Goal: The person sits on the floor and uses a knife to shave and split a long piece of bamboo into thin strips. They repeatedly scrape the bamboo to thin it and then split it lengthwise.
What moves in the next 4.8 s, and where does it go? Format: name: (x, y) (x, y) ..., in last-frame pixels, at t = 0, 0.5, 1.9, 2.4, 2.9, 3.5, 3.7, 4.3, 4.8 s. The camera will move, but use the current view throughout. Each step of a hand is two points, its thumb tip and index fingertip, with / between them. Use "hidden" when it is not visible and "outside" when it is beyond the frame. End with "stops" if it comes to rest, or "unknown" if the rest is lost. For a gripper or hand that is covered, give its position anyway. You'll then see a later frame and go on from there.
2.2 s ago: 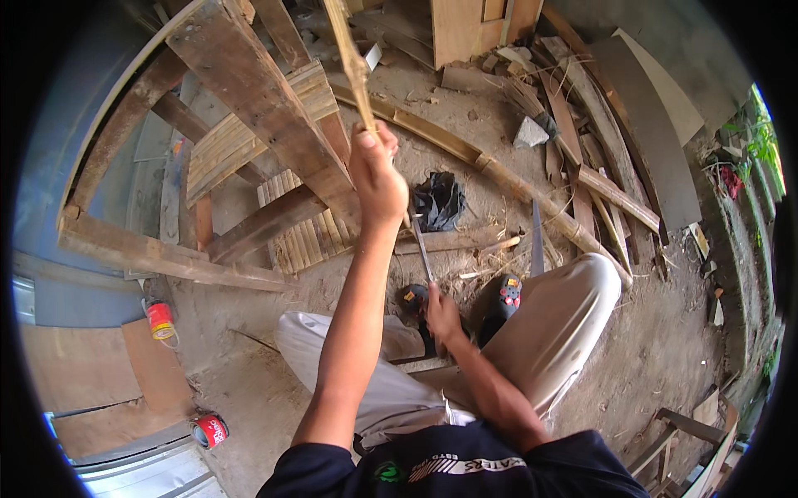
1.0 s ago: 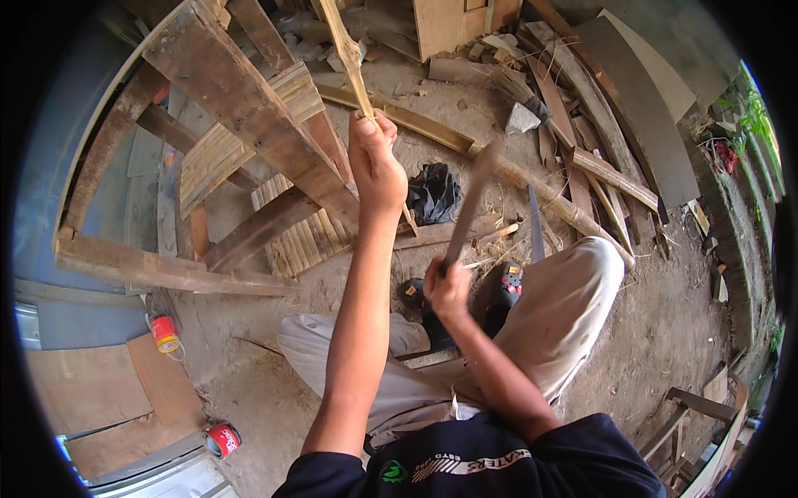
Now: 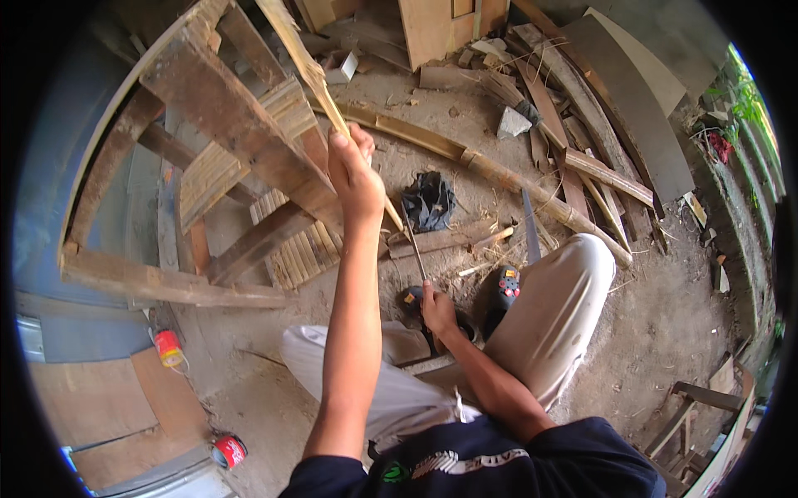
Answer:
long thin bamboo strip: (339, 124) (336, 122) (336, 120) (351, 114) (349, 113) (340, 117) (343, 112) (350, 109) (332, 121)
machete with wooden handle: (416, 253) (419, 239) (430, 227) (421, 252) (430, 243) (432, 232) (424, 251) (416, 244) (420, 263)
left hand: (332, 133)/(365, 138) (329, 131)/(362, 135) (327, 125)/(357, 131) (345, 117)/(366, 131) (343, 122)/(367, 132) (334, 119)/(360, 133) (336, 115)/(359, 134) (339, 113)/(367, 124) (316, 122)/(351, 131)
right hand: (423, 270)/(420, 299) (424, 268)/(419, 294) (428, 274)/(419, 298) (436, 282)/(427, 307) (434, 274)/(425, 302) (429, 278)/(422, 299) (432, 277)/(427, 303) (424, 281)/(419, 297) (423, 279)/(423, 303)

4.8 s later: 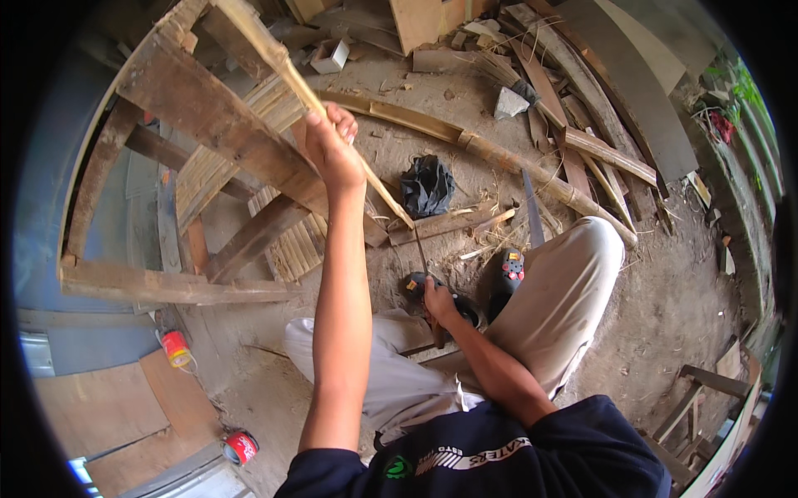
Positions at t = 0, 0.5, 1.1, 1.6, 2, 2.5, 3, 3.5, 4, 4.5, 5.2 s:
long thin bamboo strip: (317, 110) (301, 119) (294, 131) (296, 130) (307, 135) (303, 129) (305, 149) (290, 144) (284, 132) (282, 125) (301, 114)
machete with wooden handle: (420, 249) (423, 238) (369, 187) (380, 184) (369, 174) (416, 236) (375, 168) (396, 212) (401, 226) (391, 219) (419, 243)
left hand: (300, 112)/(337, 118) (288, 127)/(325, 130) (291, 147)/(325, 149) (298, 146)/(332, 147) (302, 149)/(337, 149) (297, 149)/(331, 149) (320, 179)/(359, 172) (296, 169)/(341, 165) (287, 157)/(330, 157) (282, 149)/(325, 149) (293, 133)/(335, 136)
right hand: (424, 265)/(425, 289) (426, 264)/(419, 298) (387, 242)/(383, 271) (389, 230)/(388, 255) (392, 231)/(395, 259) (414, 251)/(416, 275) (397, 225)/(394, 265) (403, 239)/(401, 270) (404, 247)/(405, 269) (410, 248)/(410, 273) (417, 253)/(419, 278)

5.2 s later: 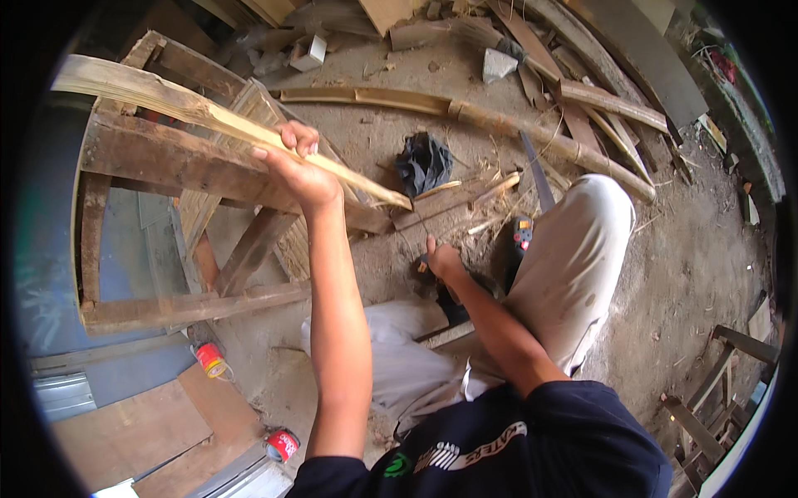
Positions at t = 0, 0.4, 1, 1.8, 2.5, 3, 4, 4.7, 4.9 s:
long thin bamboo strip: (249, 132) (256, 131) (249, 131) (255, 124) (249, 124) (340, 147) (409, 161) (421, 151) (414, 134)
machete with wooden handle: (423, 224) (415, 222) (421, 222) (413, 216) (444, 229) (451, 173) (420, 115) (389, 253) (392, 236)
left hand: (244, 153)/(292, 142) (244, 150)/(291, 141) (242, 144)/(284, 138) (244, 136)/(285, 134) (138, 104)/(221, 81) (307, 65)/(342, 82) (407, 280)/(422, 295) (420, 260)/(438, 265) (417, 255)/(439, 265)
right hand: (422, 235)/(429, 259) (425, 242)/(432, 266) (417, 236)/(424, 264) (426, 244)/(431, 270) (443, 240)/(453, 260) (415, 232)/(413, 236) (434, 181)/(438, 205) (444, 266)/(470, 240) (444, 262)/(468, 233)

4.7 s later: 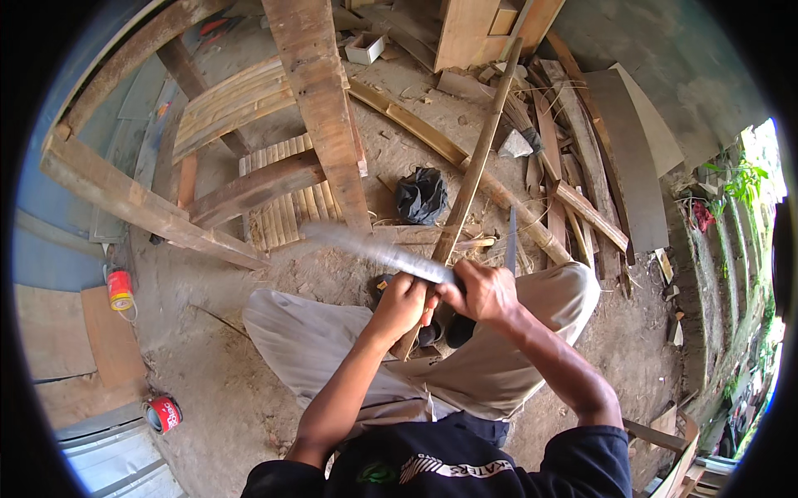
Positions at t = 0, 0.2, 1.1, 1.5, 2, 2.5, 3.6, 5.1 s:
long thin bamboo strip: (471, 184) (476, 169) (496, 175) (473, 175) (473, 169) (472, 164) (512, 191) (507, 152)
machete with wooden handle: (393, 255) (405, 241) (407, 255) (409, 230) (431, 229) (445, 204) (556, 142) (524, 118)
left hand: (427, 270)/(438, 281) (431, 265)/(440, 281) (427, 275)/(433, 294) (426, 271)/(431, 289) (425, 266)/(432, 288) (410, 277)/(416, 296) (392, 317)/(388, 335) (429, 276)/(418, 262)
right hand: (442, 284)/(466, 272) (446, 280)/(469, 265) (462, 269)/(485, 255) (453, 266)/(477, 251) (467, 249)/(489, 241) (493, 214)/(510, 215) (577, 163)/(581, 179) (492, 157)/(495, 168)

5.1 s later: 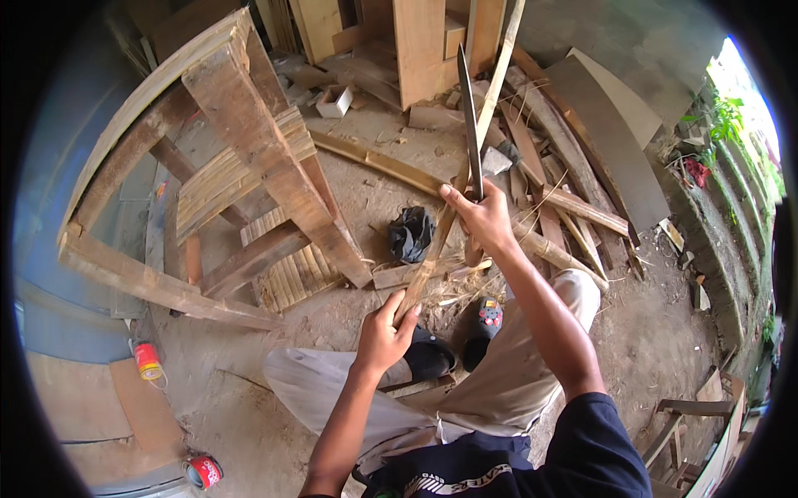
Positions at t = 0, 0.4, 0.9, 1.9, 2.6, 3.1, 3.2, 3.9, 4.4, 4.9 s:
long thin bamboo strip: (464, 174) (448, 180) (427, 175) (451, 170) (459, 199) (461, 197) (463, 182) (421, 182) (416, 172) (420, 191)
machete with wooden handle: (471, 137) (455, 126) (434, 148) (478, 116) (486, 128) (495, 124) (498, 125) (469, 127) (399, 214) (371, 253)
left hand: (418, 307)/(407, 296) (419, 319)/(432, 334) (402, 283)/(413, 303) (425, 286)/(434, 307) (420, 278)/(424, 313) (432, 285)/(435, 321) (445, 296)/(443, 318) (406, 271)/(427, 299) (397, 260)/(417, 287) (412, 281)/(416, 294)
right hand: (449, 183)/(458, 192) (436, 184)/(444, 191) (429, 203)/(433, 209) (448, 184)/(455, 190) (459, 177)/(470, 183) (466, 177)/(467, 181) (466, 177)/(463, 184) (450, 183)/(449, 207) (429, 247)/(436, 245) (433, 261)/(437, 253)

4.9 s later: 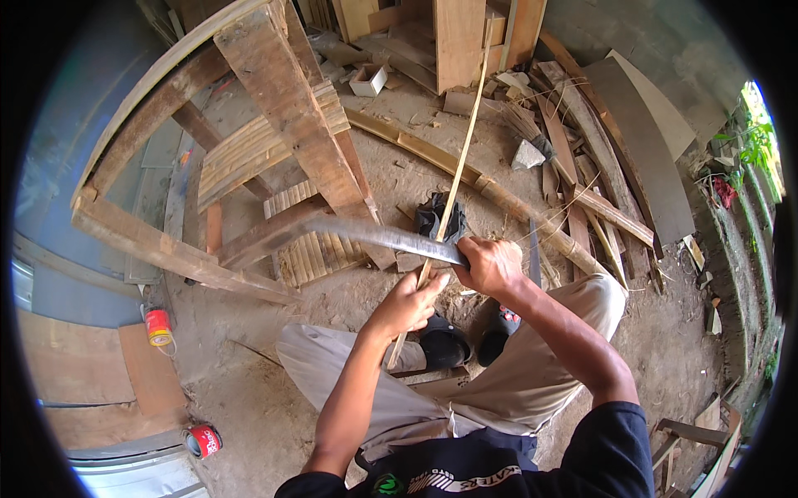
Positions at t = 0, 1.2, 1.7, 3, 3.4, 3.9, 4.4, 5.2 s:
long thin bamboo strip: (456, 181) (474, 194) (483, 202) (520, 188) (497, 199) (469, 195) (454, 208) (491, 205)
machete with wooden handle: (399, 239) (464, 203) (485, 176) (581, 116) (549, 116) (467, 140) (424, 198) (574, 133)
left hand: (440, 273)/(442, 286) (446, 300)/(449, 307) (448, 313)/(451, 319) (413, 354)/(418, 357) (429, 311)/(447, 329) (441, 239)/(457, 265) (430, 238)/(444, 267) (409, 316)/(413, 343)
right hand: (462, 254)/(467, 246) (500, 248)/(505, 244) (518, 222)/(522, 225) (550, 136)/(544, 147) (519, 153)/(516, 160) (491, 190)/(494, 199) (475, 231)/(481, 225) (562, 152)/(564, 171)

